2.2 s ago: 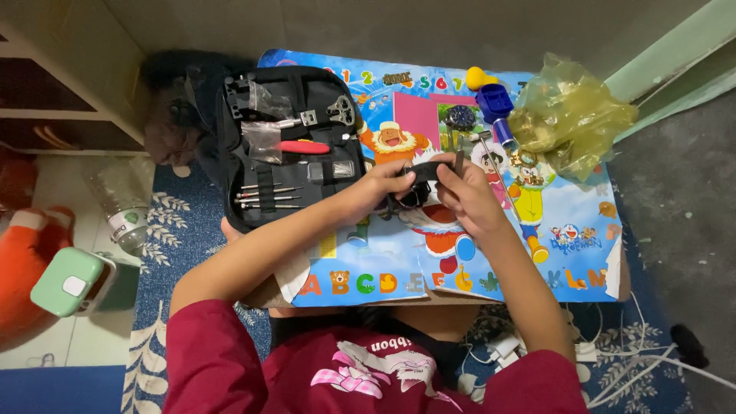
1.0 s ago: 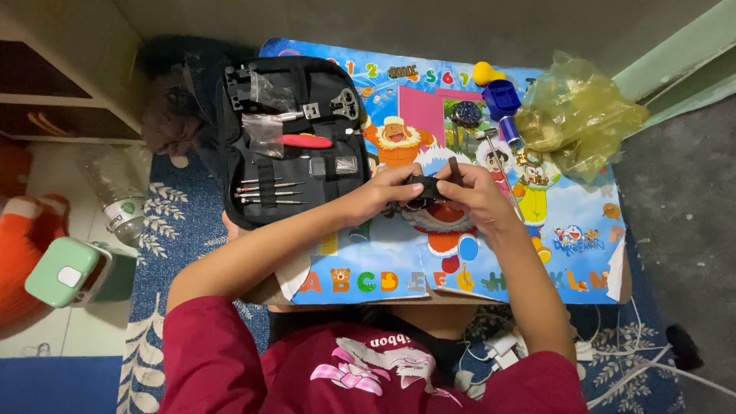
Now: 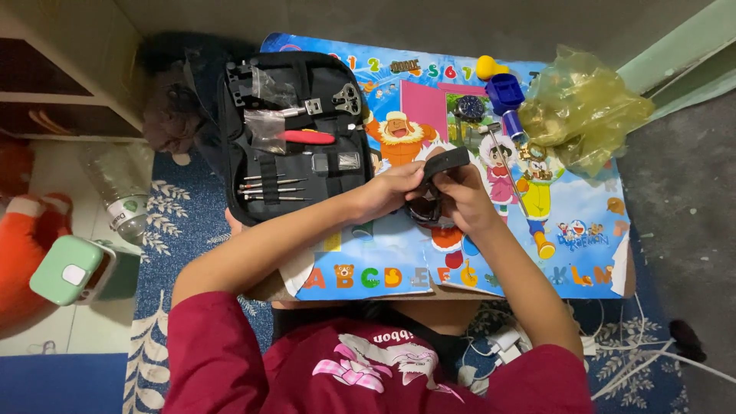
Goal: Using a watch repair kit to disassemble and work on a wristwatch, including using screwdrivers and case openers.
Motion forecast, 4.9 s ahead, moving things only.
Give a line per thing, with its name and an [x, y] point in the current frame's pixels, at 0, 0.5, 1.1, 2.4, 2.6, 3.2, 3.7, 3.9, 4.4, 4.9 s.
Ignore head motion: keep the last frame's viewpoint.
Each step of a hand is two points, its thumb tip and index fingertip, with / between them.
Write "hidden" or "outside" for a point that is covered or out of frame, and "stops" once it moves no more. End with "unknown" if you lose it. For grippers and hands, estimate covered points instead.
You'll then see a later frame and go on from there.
metal tweezers: [463, 166] [461, 163] [449, 180] [451, 171] [445, 174] [447, 172] [450, 178] [450, 176] [460, 177] [457, 174]
left hand: [423, 169]/[436, 180] [419, 162]/[426, 158] [417, 162]/[423, 163] [416, 153]/[422, 160] [415, 153]/[422, 159] [412, 152]/[421, 157] [416, 156]/[423, 162] [417, 157]/[422, 164] [421, 163]/[424, 162] [420, 165]/[426, 158]

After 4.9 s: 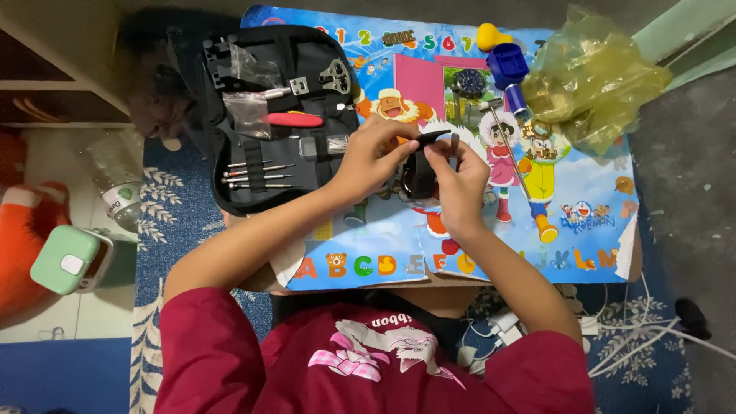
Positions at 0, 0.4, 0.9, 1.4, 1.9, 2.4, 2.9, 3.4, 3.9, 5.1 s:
left hand: [413, 144]/[419, 136] [413, 146]/[420, 140] [413, 141]/[413, 139] [417, 155]/[421, 147] [414, 138]/[408, 154] [418, 148]/[415, 154] [421, 153]/[429, 138] [422, 153]/[426, 138] [407, 145]/[397, 137] [420, 153]/[411, 150]
right hand: [429, 147]/[429, 148] [432, 142]/[432, 144] [431, 148]/[450, 130] [425, 150]/[452, 135] [428, 154]/[446, 143] [431, 154]/[451, 142] [429, 149]/[458, 140] [430, 143]/[460, 142] [420, 155]/[443, 142] [433, 157]/[458, 145]

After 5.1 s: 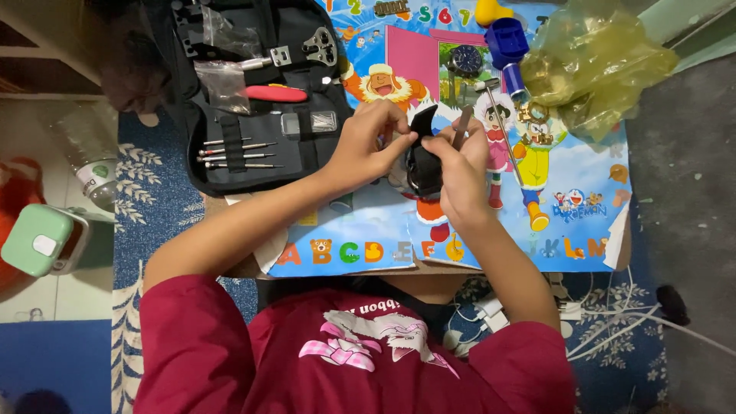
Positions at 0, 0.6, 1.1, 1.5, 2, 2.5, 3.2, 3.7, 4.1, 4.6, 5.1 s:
black wristwatch: [422, 161] [420, 158] [420, 160] [429, 152] [435, 148] [429, 161] [410, 152] [414, 149] [414, 146] [412, 147] [428, 137]
metal tweezers: [461, 129] [462, 131] [462, 134] [463, 150] [464, 165] [455, 179] [451, 144] [454, 131] [456, 128] [454, 130] [463, 135]
left hand: [415, 135]/[406, 131] [410, 124]/[417, 115] [410, 132]/[419, 125] [418, 140]/[429, 145] [409, 143]/[425, 147] [429, 162]/[425, 140] [409, 129]/[408, 120] [405, 126]/[407, 119] [402, 114]/[408, 119] [404, 123]/[403, 127] [417, 126]/[423, 130]
right hand: [429, 139]/[455, 127] [426, 132]/[456, 128] [428, 129]/[457, 130] [433, 136]/[461, 143] [456, 138]/[475, 158] [443, 152]/[469, 172] [423, 130]/[458, 136] [426, 123]/[453, 134] [422, 124]/[448, 131] [426, 123]/[453, 129] [435, 123]/[464, 137]

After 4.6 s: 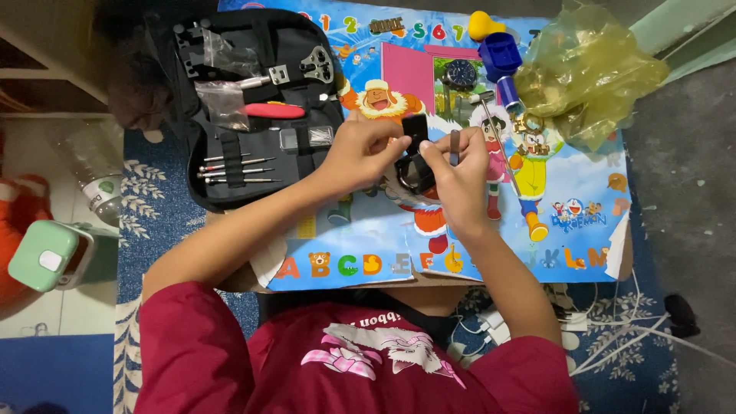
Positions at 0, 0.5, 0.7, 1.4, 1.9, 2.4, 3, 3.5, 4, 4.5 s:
black wristwatch: [414, 164] [429, 155] [435, 157] [416, 162] [403, 163] [403, 154] [404, 156] [404, 151] [413, 152] [413, 153]
metal tweezers: [454, 147] [463, 152] [462, 163] [449, 170] [433, 154] [432, 164] [433, 171] [433, 161] [445, 153] [447, 163]
left hand: [405, 142]/[405, 145] [418, 145]/[423, 149] [424, 150]/[424, 142] [411, 153]/[408, 147] [396, 147]/[393, 145] [390, 148]/[389, 144] [393, 151]/[395, 141] [404, 138]/[399, 140] [408, 149]/[416, 126] [400, 134]/[409, 124]
right hand: [427, 141]/[453, 146] [436, 140]/[464, 154] [440, 146]/[469, 159] [432, 151]/[459, 152] [418, 151]/[445, 143] [399, 159]/[415, 150] [404, 163]/[419, 157] [414, 150]/[422, 149] [427, 143]/[444, 140] [425, 150]/[445, 146]

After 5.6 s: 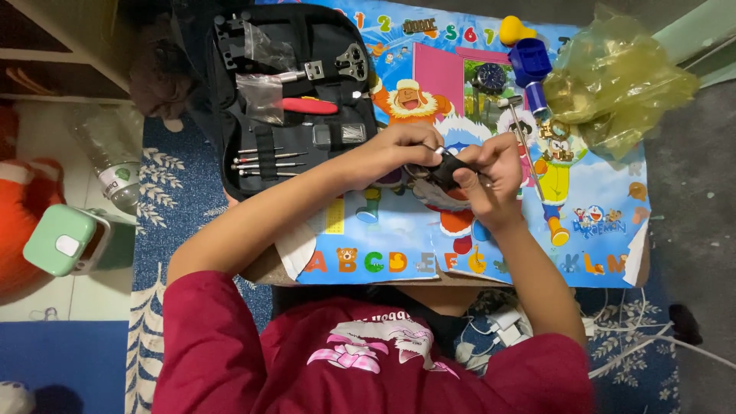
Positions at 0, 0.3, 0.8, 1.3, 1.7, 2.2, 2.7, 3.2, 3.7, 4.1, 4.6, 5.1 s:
black wristwatch: [438, 171] [441, 163] [442, 160] [443, 152] [436, 157] [436, 156] [445, 152] [442, 153] [437, 153] [431, 152] [428, 158] [423, 158]
metal tweezers: [481, 177] [484, 166] [490, 168] [496, 170] [484, 150] [499, 149] [504, 137] [478, 131] [474, 144] [471, 153] [467, 166] [458, 158]
left hand: [437, 158]/[422, 169] [435, 162]/[433, 165] [438, 163]/[434, 167] [439, 152]/[432, 152] [428, 150]/[433, 148] [450, 166]/[454, 131] [443, 151]/[440, 140] [434, 170]/[437, 144] [426, 166]/[437, 136] [433, 156]/[444, 130] [427, 167]/[435, 146] [419, 159]/[434, 131]
right hand: [462, 166]/[485, 160] [462, 157]/[478, 136] [443, 173]/[447, 173] [470, 147]/[464, 144] [465, 140]/[454, 145] [471, 142]/[459, 141] [475, 136]/[465, 137] [467, 135]/[460, 140] [451, 166]/[451, 150] [436, 168]/[442, 158] [430, 168]/[430, 148] [429, 173]/[439, 145]

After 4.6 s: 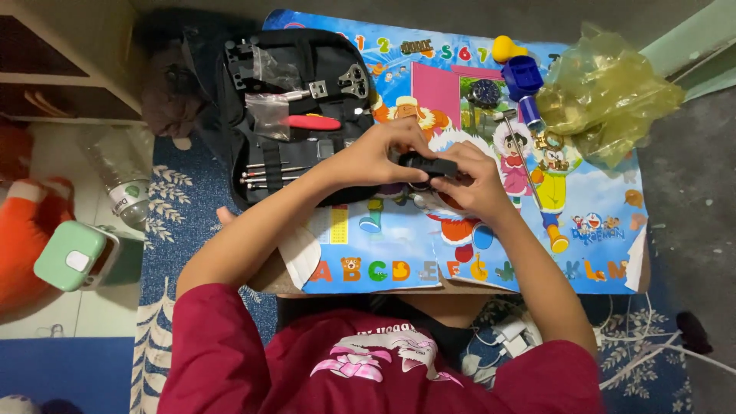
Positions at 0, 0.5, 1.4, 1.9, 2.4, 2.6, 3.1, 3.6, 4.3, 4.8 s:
black wristwatch: [425, 170] [421, 170] [416, 167] [422, 163] [417, 174] [418, 168] [411, 187] [414, 198] [412, 223] [405, 239]
metal tweezers: [463, 177] [454, 170] [446, 179] [447, 171] [448, 193] hidden hidden hidden [441, 208] [441, 249]
left hand: [425, 179]/[432, 159] [417, 171]/[431, 144] [428, 178]/[418, 159] [419, 160]/[425, 157] [417, 163]/[430, 162] [418, 159]/[432, 159] [429, 172]/[431, 174] [418, 198]/[403, 212] [414, 212]/[400, 227] [412, 236]/[385, 242]
right hand: [428, 180]/[428, 161] [427, 184]/[436, 158] [427, 186]/[427, 185] [440, 162]/[437, 147] [431, 190]/[416, 187] [440, 176]/[417, 172] [430, 191]/[425, 184] [434, 220]/[425, 200] [433, 207]/[429, 190] [429, 218]/[435, 214]

